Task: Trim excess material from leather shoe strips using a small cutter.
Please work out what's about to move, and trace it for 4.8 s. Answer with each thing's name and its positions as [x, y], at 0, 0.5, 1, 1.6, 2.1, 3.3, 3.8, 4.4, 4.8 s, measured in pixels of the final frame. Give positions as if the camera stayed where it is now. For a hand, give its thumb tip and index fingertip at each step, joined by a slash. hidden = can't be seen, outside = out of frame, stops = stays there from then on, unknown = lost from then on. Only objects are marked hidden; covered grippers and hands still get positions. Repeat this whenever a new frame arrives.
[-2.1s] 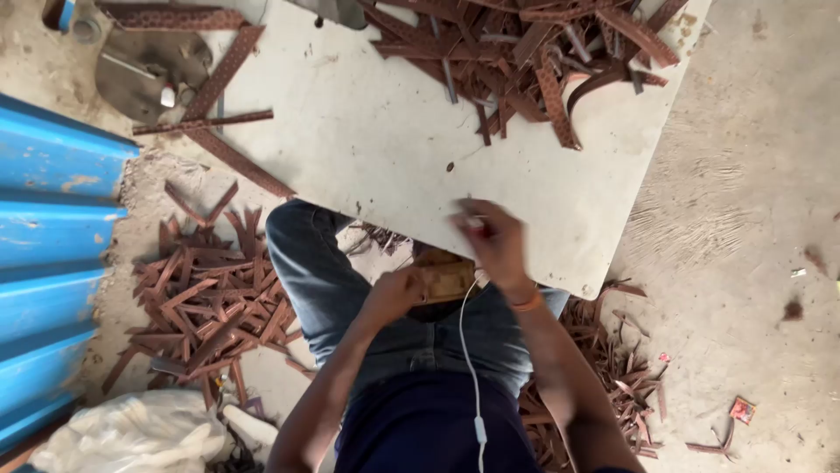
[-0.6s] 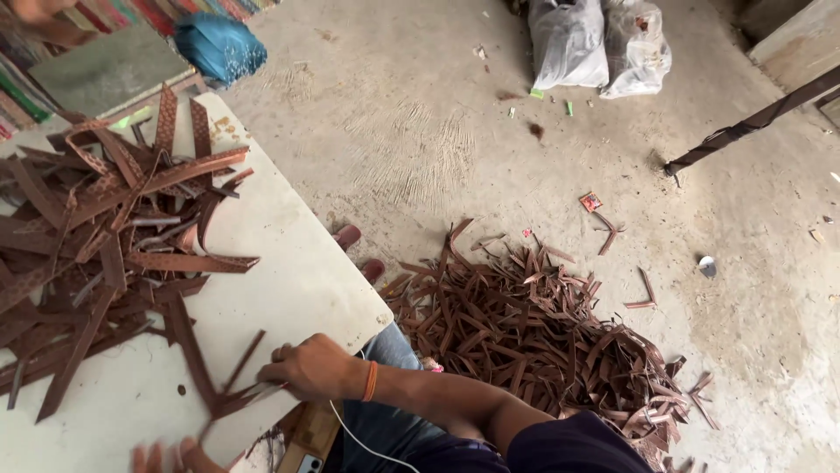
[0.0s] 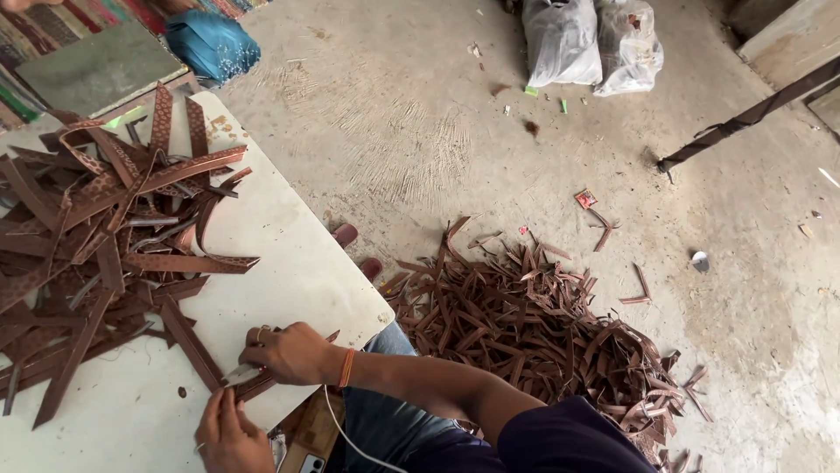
small red-handled cutter: [241, 376] [240, 409] [270, 362] [266, 373] [264, 373] [264, 366] [258, 371] [262, 373] [269, 370]
brown V-shaped leather strap: [199, 361] [220, 357] [228, 352] [238, 339] [233, 340] [230, 338] [225, 345] [227, 347] [232, 344]
left hand: [241, 406]/[230, 393] [259, 394]/[240, 389] [244, 381]/[237, 383] [256, 370]/[257, 368] [254, 370]/[253, 371] [249, 376]/[256, 371] [244, 380]/[247, 375] [255, 388]/[253, 381] [271, 390]/[261, 381]
right hand: [264, 370]/[247, 359] [261, 402]/[237, 391] [284, 370]/[265, 354] [269, 370]/[264, 360] [262, 376]/[262, 365] [268, 366]/[270, 356] [260, 371]/[259, 358] [263, 374]/[260, 362] [270, 373]/[269, 359]

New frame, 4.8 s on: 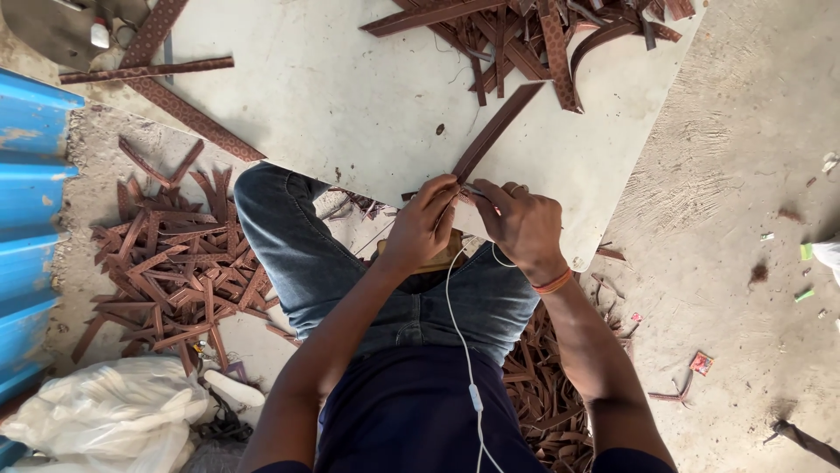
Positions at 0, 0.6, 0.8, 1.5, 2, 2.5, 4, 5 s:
left hand: [456, 204]/[458, 190] [457, 214]/[460, 192] [446, 189]/[451, 184] [450, 181]/[450, 179] [442, 178]/[446, 176] [441, 169]/[445, 174] [440, 179]/[442, 174] [434, 183]/[431, 175]
right hand: [473, 194]/[480, 185] [471, 193]/[477, 182] [474, 197]/[479, 190] [474, 196]/[482, 190] [471, 194]/[479, 189] [470, 192]/[478, 188] [468, 192]/[478, 184] [458, 186]/[471, 189]

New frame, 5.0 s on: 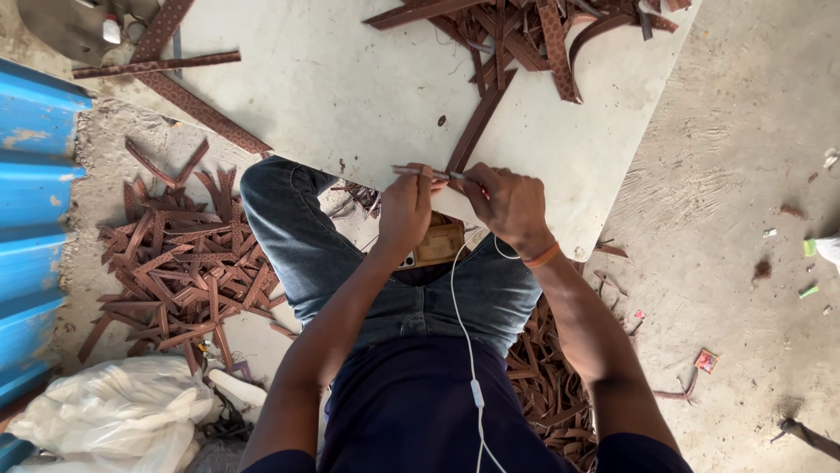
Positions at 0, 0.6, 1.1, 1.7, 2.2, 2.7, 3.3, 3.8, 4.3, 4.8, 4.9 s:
small red-handled cutter: [467, 181] [468, 186] [466, 183] [467, 182] [466, 183] [468, 186] [468, 186] [462, 177] [496, 190] [514, 184] [536, 180]
brown V-shaped leather strap: [471, 134] [469, 135] [469, 136] [469, 137] [470, 137] [478, 142] [479, 145] [474, 139] [500, 139] hidden hidden
left hand: [436, 179]/[433, 171] [430, 171]/[434, 172] [431, 185]/[428, 169] [431, 182]/[432, 176] [430, 182]/[432, 177] [426, 180]/[425, 172] [428, 179]/[427, 171] [421, 175]/[423, 176] [288, 215]/[314, 210] [433, 232]/[435, 228] [449, 174]/[450, 173]
right hand: [460, 181]/[472, 184] [459, 187]/[479, 191] [457, 187]/[475, 182] [458, 183]/[477, 183] [455, 181]/[478, 185] [458, 188]/[479, 185] [455, 185]/[477, 189] [453, 179]/[473, 181] [467, 195]/[483, 181] [489, 182]/[488, 167] [518, 179]/[510, 172]

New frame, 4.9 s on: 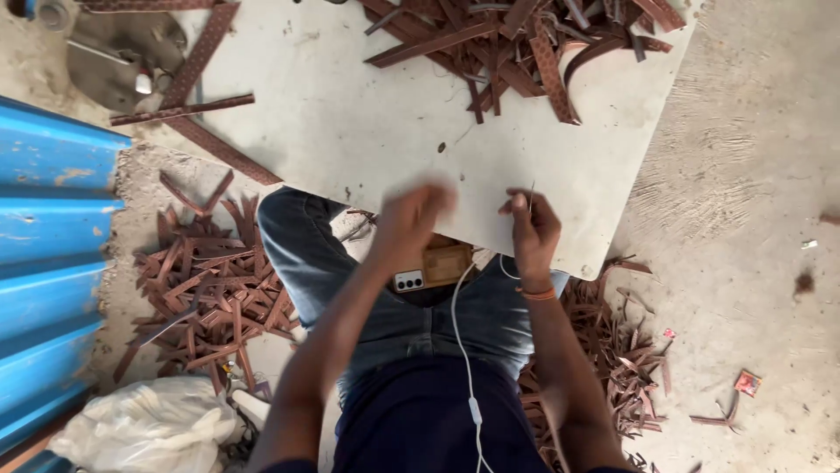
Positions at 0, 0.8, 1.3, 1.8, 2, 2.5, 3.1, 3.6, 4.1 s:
small red-handled cutter: [529, 201] [532, 215] [518, 229] [514, 197] [508, 190] [498, 211] [488, 213] [481, 209] [480, 207]
brown V-shaped leather strap: hidden [493, 237] [456, 171] [469, 153] [468, 150] [491, 157] stops
left hand: [444, 198]/[446, 197] [422, 231]/[439, 213] [466, 192]/[462, 173] [459, 179]/[458, 153] [457, 195]/[456, 176] [466, 198]/[465, 183] [462, 185]/[462, 186] [464, 191]/[463, 189] [470, 197]/[464, 193]
right hand: [511, 201]/[503, 195] [509, 208]/[493, 215] [506, 225]/[490, 234] [512, 193]/[515, 171] [510, 196]/[509, 174] [476, 211]/[477, 204] [481, 217]/[490, 198] [481, 211]/[485, 200] [479, 209]/[486, 198]

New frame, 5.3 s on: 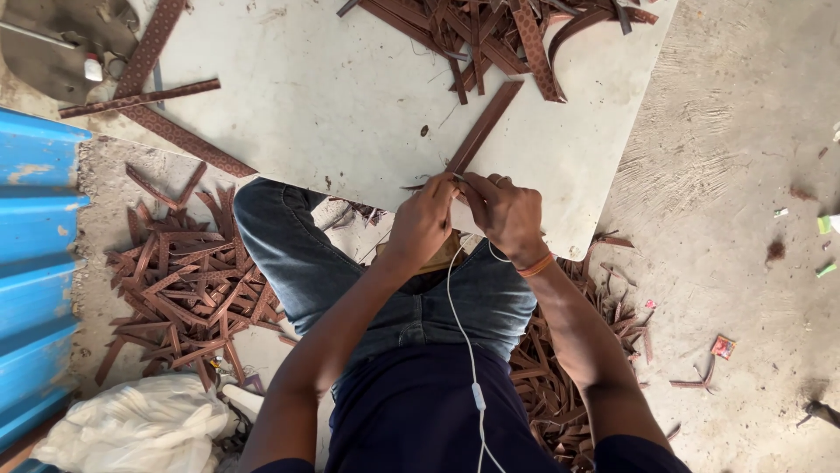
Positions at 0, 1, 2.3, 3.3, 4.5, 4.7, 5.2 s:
left hand: [451, 194]/[450, 189] [440, 172]/[445, 175] [436, 185]/[436, 179] [425, 168]/[429, 174] [424, 172]/[424, 175] [417, 169]/[423, 176] [421, 177]/[424, 179]
right hand: [466, 186]/[469, 179] [474, 195]/[477, 189] [457, 188]/[470, 187] [453, 191]/[466, 192] [447, 185]/[461, 182] stops

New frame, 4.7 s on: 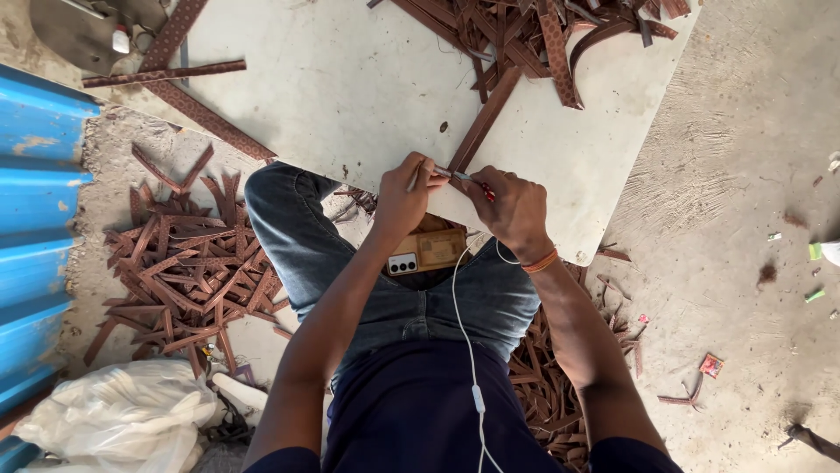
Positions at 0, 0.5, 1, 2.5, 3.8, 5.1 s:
small red-handled cutter: [474, 183] [471, 183] [469, 188] [466, 183] [461, 185] [463, 199]
left hand: [432, 165]/[436, 173] [435, 173]/[437, 175] [432, 161]/[435, 171] [435, 177]/[432, 175] [416, 167]/[427, 174] [424, 238]/[417, 248]
right hand: [464, 183]/[475, 183] [461, 183]/[477, 185] [462, 189]/[478, 186] [455, 181]/[471, 181] [452, 188]/[469, 185] [438, 200]/[436, 178]

